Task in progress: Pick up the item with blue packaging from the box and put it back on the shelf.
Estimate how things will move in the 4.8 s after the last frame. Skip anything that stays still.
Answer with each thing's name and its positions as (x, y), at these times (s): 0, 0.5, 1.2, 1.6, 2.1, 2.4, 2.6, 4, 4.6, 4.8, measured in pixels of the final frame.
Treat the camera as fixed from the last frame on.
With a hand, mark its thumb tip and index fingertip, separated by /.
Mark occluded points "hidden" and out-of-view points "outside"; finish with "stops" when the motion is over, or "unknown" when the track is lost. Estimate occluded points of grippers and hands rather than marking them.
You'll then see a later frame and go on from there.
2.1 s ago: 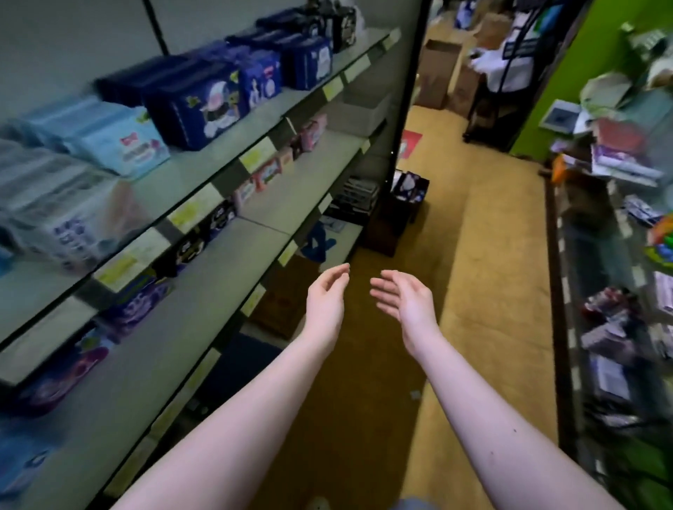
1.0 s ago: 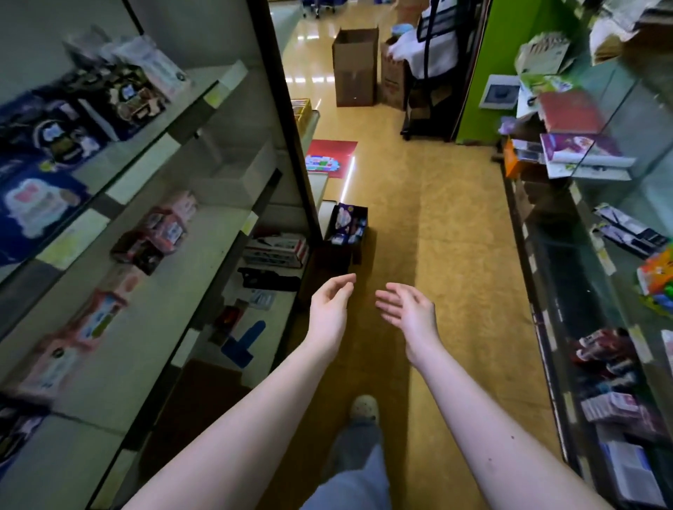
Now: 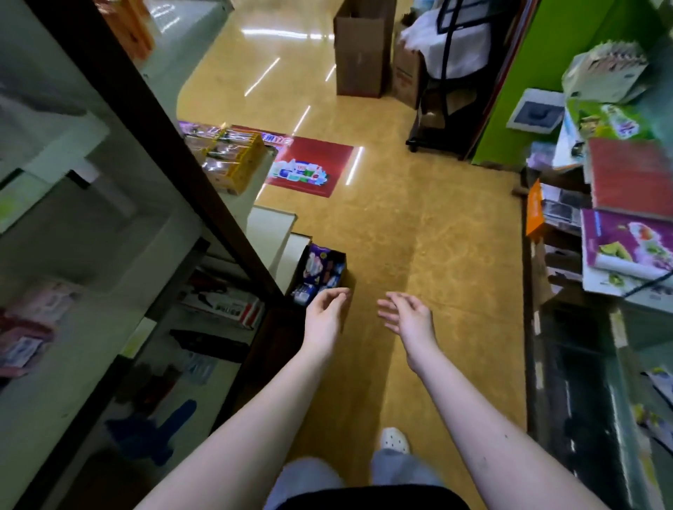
small light-blue sanitary pad pack: hidden hidden (320, 282) (320, 282) (324, 292) (326, 298) (323, 299) (287, 223) (227, 329) (197, 452)
small light-blue sanitary pad pack: hidden hidden (327, 271) (327, 271) (331, 275) (333, 275) (332, 275) (301, 212) (248, 265) (207, 345)
left hand: (344, 294)/(353, 292) (302, 230)/(309, 229) (307, 237)/(304, 236) (316, 280)/(310, 279) (322, 302)/(319, 301) (321, 301)/(318, 301) (319, 301)/(317, 301) (276, 223)/(278, 234) (209, 330)/(205, 354) (174, 451)/(175, 479)
right hand: (394, 293)/(385, 293) (347, 228)/(343, 230) (329, 233)/(328, 231) (316, 269)/(315, 265) (323, 285)/(322, 284) (323, 286)/(322, 284) (323, 283)/(321, 283) (308, 206)/(308, 203) (253, 252)/(254, 255) (216, 323)/(217, 329)

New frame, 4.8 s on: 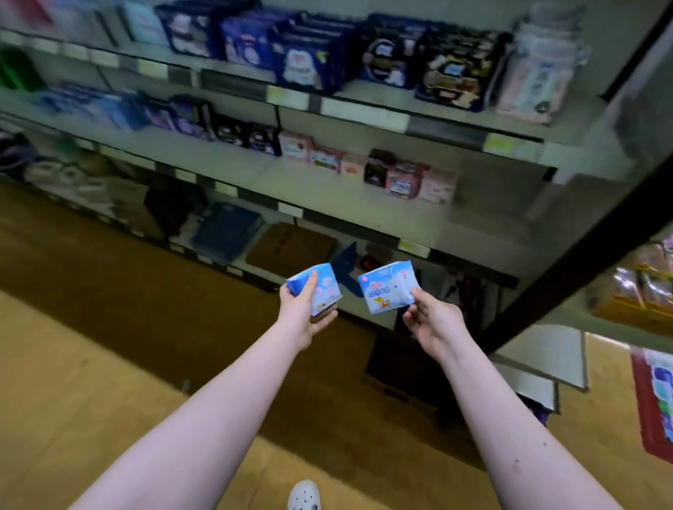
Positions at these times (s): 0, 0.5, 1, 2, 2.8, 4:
small light-blue sanitary pad pack: (316, 289) (158, 262) (124, 197) outside outside outside
small light-blue sanitary pad pack: (389, 287) (194, 222) (141, 149) outside outside outside
left hand: (319, 275)/(304, 279) (151, 244)/(169, 266) (116, 182)/(140, 203) outside outside outside
right hand: (408, 292)/(403, 294) (243, 237)/(236, 237) (181, 172)/(171, 172) outside outside outside

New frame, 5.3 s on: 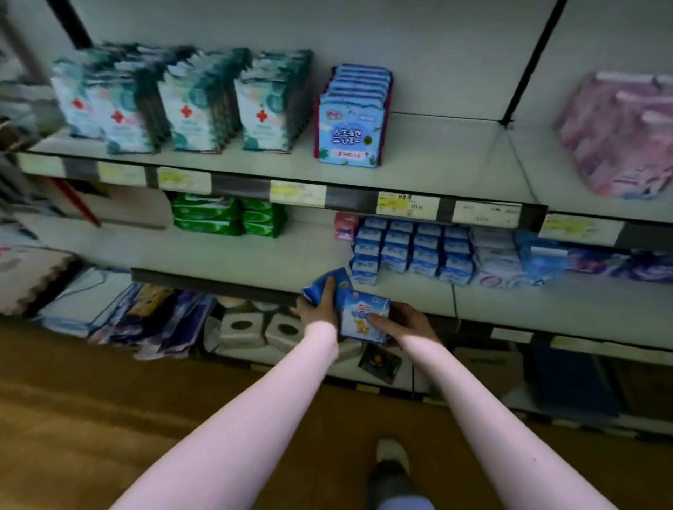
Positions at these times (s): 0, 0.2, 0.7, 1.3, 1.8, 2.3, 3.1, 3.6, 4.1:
small light-blue sanitary pad pack: (327, 289) (330, 286) (345, 283) (357, 281) (384, 287) (411, 300) (512, 320) (457, 316) (432, 300)
small light-blue sanitary pad pack: (364, 317) (381, 296) (402, 276) (394, 273) stops
left hand: (333, 278)/(313, 291) (333, 272)/(320, 284) (344, 274)/(336, 282) (355, 271)/(351, 276) (370, 266)/(386, 282) (390, 274)/(409, 286) (496, 318)/(476, 310) (436, 315)/(427, 308) (403, 302)/(385, 280)
right hand: (365, 317)/(370, 307) (385, 303)/(398, 291) (400, 281)/(419, 269) (411, 286)/(428, 272) (413, 283)/(412, 275) (421, 312)/(427, 293) (522, 317)/(518, 310) (474, 315)/(488, 291) (435, 308)/(448, 293)

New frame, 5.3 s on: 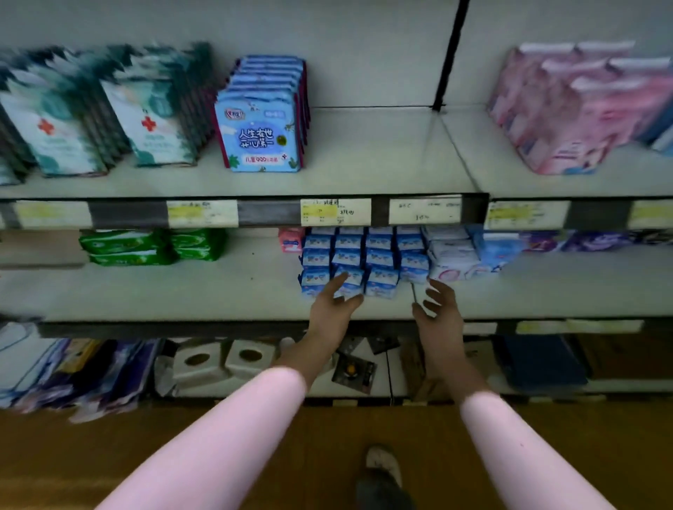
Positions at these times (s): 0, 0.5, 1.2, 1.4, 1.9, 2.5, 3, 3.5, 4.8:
left hand: (362, 294)/(347, 272) (494, 373)/(490, 343) outside outside outside outside outside outside outside
right hand: (415, 306)/(429, 284) (544, 407)/(547, 390) outside outside outside outside outside outside outside

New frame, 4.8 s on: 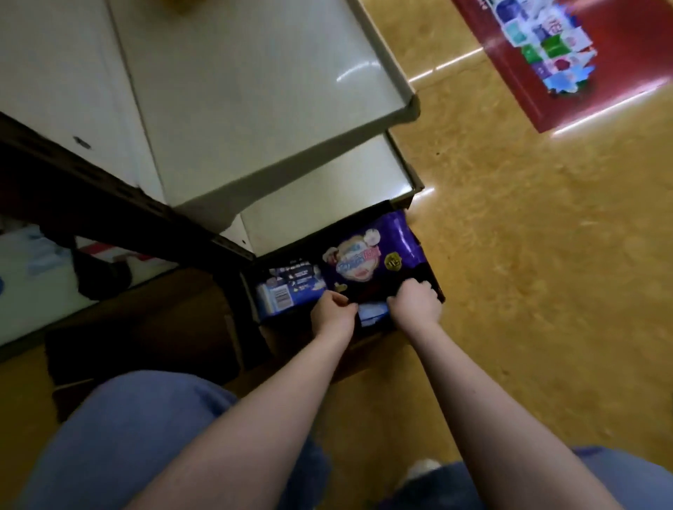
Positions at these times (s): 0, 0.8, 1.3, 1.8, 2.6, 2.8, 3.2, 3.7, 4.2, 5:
small light-blue sanitary pad pack: (371, 313) (360, 319) (348, 320) (344, 321) (333, 323) (330, 324) (320, 314) (327, 320) hidden hidden
small light-blue sanitary pad pack: hidden (386, 310) (379, 310) (372, 317) (358, 321) (355, 322) (356, 312) (374, 324) hidden hidden
left hand: (354, 302)/(346, 300) (340, 319)/(337, 320) (329, 311)/(328, 311) (323, 317)/(328, 313) (307, 313)/(314, 311) (307, 314)/(310, 311) (301, 303)/(307, 298) (326, 287)/(301, 294) unknown
right hand: (392, 295)/(407, 290) (408, 292)/(406, 287) (398, 297)/(391, 290) (370, 312)/(373, 286) (373, 309)/(372, 301) (370, 307)/(369, 296) (367, 309)/(360, 285) (383, 326)/(381, 310) unknown

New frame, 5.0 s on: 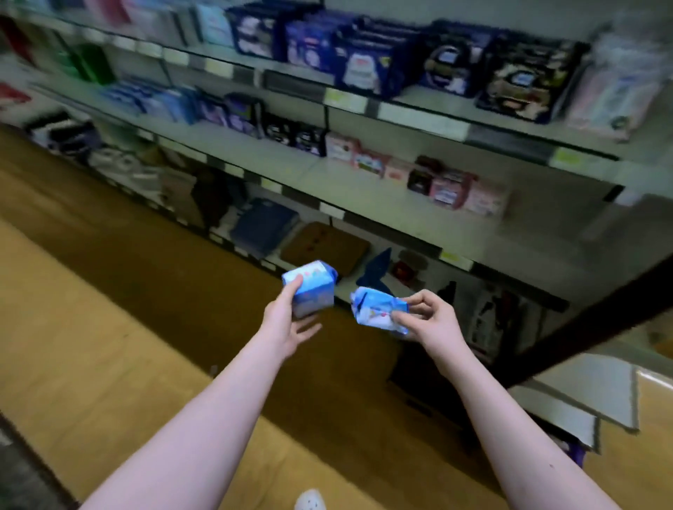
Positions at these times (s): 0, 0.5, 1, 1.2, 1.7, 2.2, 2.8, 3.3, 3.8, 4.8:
small light-blue sanitary pad pack: (310, 288) (177, 215) (109, 139) (76, 133) outside outside outside outside (29, 68) (73, 81)
small light-blue sanitary pad pack: (381, 310) (226, 225) (156, 149) (122, 139) (12, 102) outside outside outside (68, 83) (116, 98)
left hand: (306, 279)/(300, 291) (159, 211)/(190, 224) (94, 131)/(121, 149) (58, 127)/(88, 145) outside outside outside outside (23, 60)/(37, 74) (70, 77)/(77, 86)
right hand: (391, 318)/(401, 314) (236, 228)/(239, 226) (167, 144)/(167, 147) (124, 127)/(134, 138) (3, 102)/(22, 104) outside outside outside (64, 81)/(78, 82) (112, 102)/(123, 102)

